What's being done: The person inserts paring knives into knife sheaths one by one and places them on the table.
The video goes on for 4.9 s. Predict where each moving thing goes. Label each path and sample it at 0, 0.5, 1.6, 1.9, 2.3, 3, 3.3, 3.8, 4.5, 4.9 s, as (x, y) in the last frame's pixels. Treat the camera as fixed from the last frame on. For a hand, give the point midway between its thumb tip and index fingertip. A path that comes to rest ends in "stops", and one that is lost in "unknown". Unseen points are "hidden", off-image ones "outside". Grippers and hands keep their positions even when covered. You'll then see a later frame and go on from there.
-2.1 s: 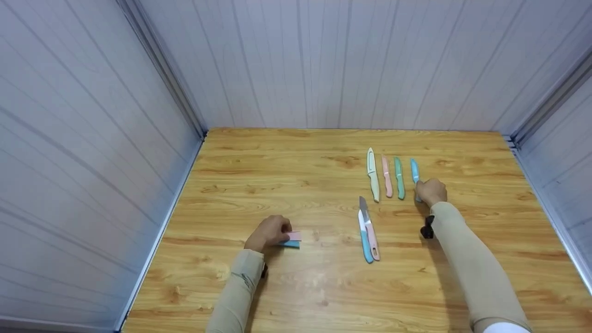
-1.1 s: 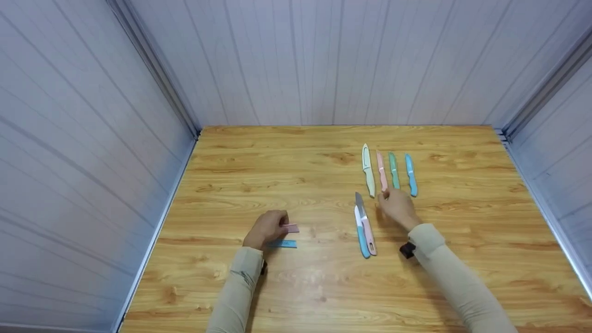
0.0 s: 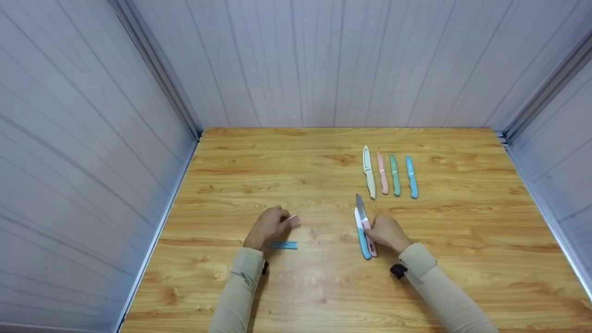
pink-handled steel knife: (366, 225) (367, 222) (372, 201) (367, 206) (360, 213) (358, 212) (358, 213) (359, 215) (356, 221) (355, 222)
pink knife sheath: (290, 222) (290, 221) (302, 209) (308, 207) (312, 209) (314, 212) (314, 211) (313, 212) (317, 219) (319, 221)
left hand: (289, 220) (289, 221) (299, 209) (306, 208) (309, 210) (311, 212) (311, 213) (310, 213) (315, 218) (317, 220)
right hand: (367, 231) (368, 230) (372, 203) (365, 206) (361, 213) (360, 214) (360, 214) (360, 216) (355, 220) (352, 222)

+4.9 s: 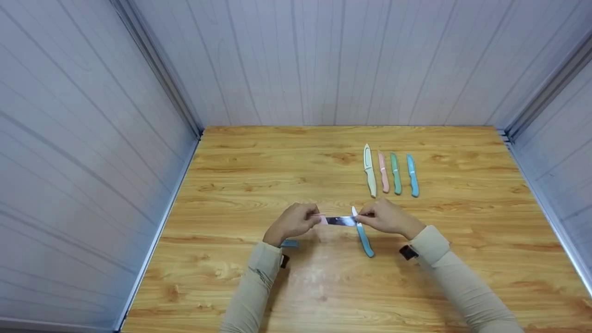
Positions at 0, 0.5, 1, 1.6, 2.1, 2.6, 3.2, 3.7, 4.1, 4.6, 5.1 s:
pink-handled steel knife: (355, 220) (354, 220) (351, 221) (350, 220) (348, 220) (345, 219) (344, 218) stops
pink knife sheath: (319, 219) (322, 220) (327, 222) (327, 221) (328, 220) (329, 220) stops
left hand: (317, 218) (320, 219) (325, 220) (325, 219) (326, 219) stops
right hand: (352, 220) (351, 221) (348, 221) (349, 221) (344, 220) (340, 218) stops

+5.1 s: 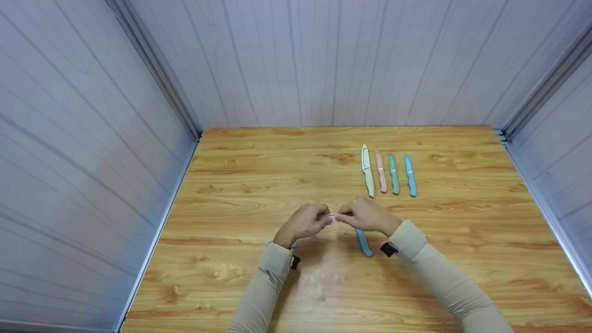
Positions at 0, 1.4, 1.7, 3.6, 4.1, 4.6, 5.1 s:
pink-handled steel knife: (339, 216) (371, 198) (381, 192) (424, 177) stops
pink knife sheath: (331, 219) (351, 194) (361, 185) (420, 165) stops
blue knife sheath: (294, 246) (294, 246) (294, 246) (286, 239) (286, 238) (286, 239) (287, 228)
left hand: (328, 218) (296, 219) (291, 225) (285, 243) (285, 243) (285, 243) (290, 231)
right hand: (334, 218) (367, 199) (376, 194) (423, 178) (423, 183) (423, 183) (415, 179)

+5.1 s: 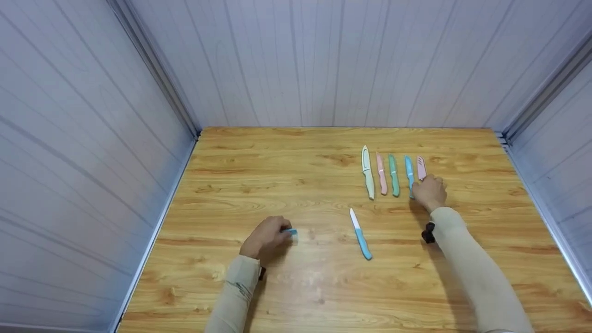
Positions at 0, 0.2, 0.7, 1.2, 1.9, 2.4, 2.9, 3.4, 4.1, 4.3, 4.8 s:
blue-handled knife with white blade: (360, 234) (360, 234) (360, 234) (359, 233) (357, 234) (361, 230) (360, 216) (357, 213) stops
blue knife sheath: (289, 232) (290, 227) (292, 218) (295, 213) (296, 215) (297, 215) (302, 211) (309, 210) (314, 213) (316, 214) (318, 217)
left hand: (289, 232) (290, 228) (292, 219) (294, 214) (295, 216) (296, 217) (301, 214) (309, 212) (316, 215) (317, 216) (321, 218)
right hand: (416, 181) (403, 182) (374, 205) (360, 234) (359, 238) (362, 234) (361, 218) (352, 213) (352, 215) stops

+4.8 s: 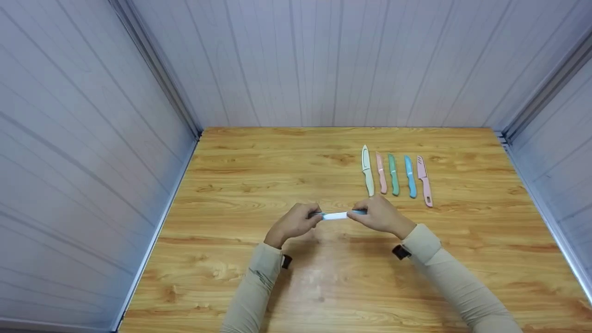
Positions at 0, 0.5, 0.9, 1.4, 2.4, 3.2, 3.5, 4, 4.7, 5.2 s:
blue-handled knife with white blade: (352, 214) (351, 214) (349, 215) (349, 216) (344, 215) (346, 216) (346, 217) (348, 217) (358, 211) (380, 194)
blue knife sheath: (317, 215) (319, 216) (323, 215) (325, 217) (326, 217) (329, 218) (329, 218) (332, 219) (336, 213) (359, 190)
left hand: (320, 216) (321, 217) (325, 218) (327, 219) (329, 219) (332, 219) (332, 220) (336, 221) (315, 217) (300, 211)
right hand: (347, 215) (348, 217) (344, 218) (343, 220) (337, 219) (339, 220) (338, 220) (341, 221) (352, 212) (376, 197)

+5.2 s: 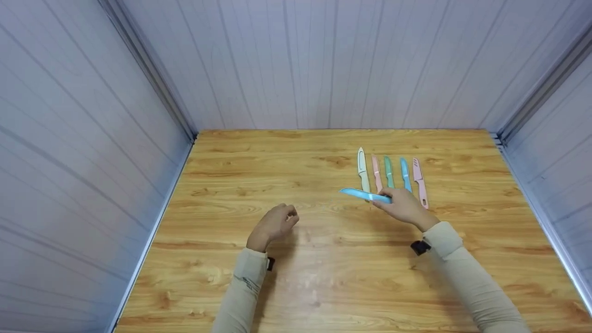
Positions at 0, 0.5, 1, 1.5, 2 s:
blue-handled knife with white blade: (376, 198) (409, 184) (439, 180) (443, 184) hidden
blue knife sheath: (355, 193) (394, 173) (429, 167) (434, 172) hidden
left hand: (296, 215) (287, 213) (282, 213) (280, 214) (278, 216)
right hand: (372, 201) (406, 186) (433, 181) (440, 183) unknown

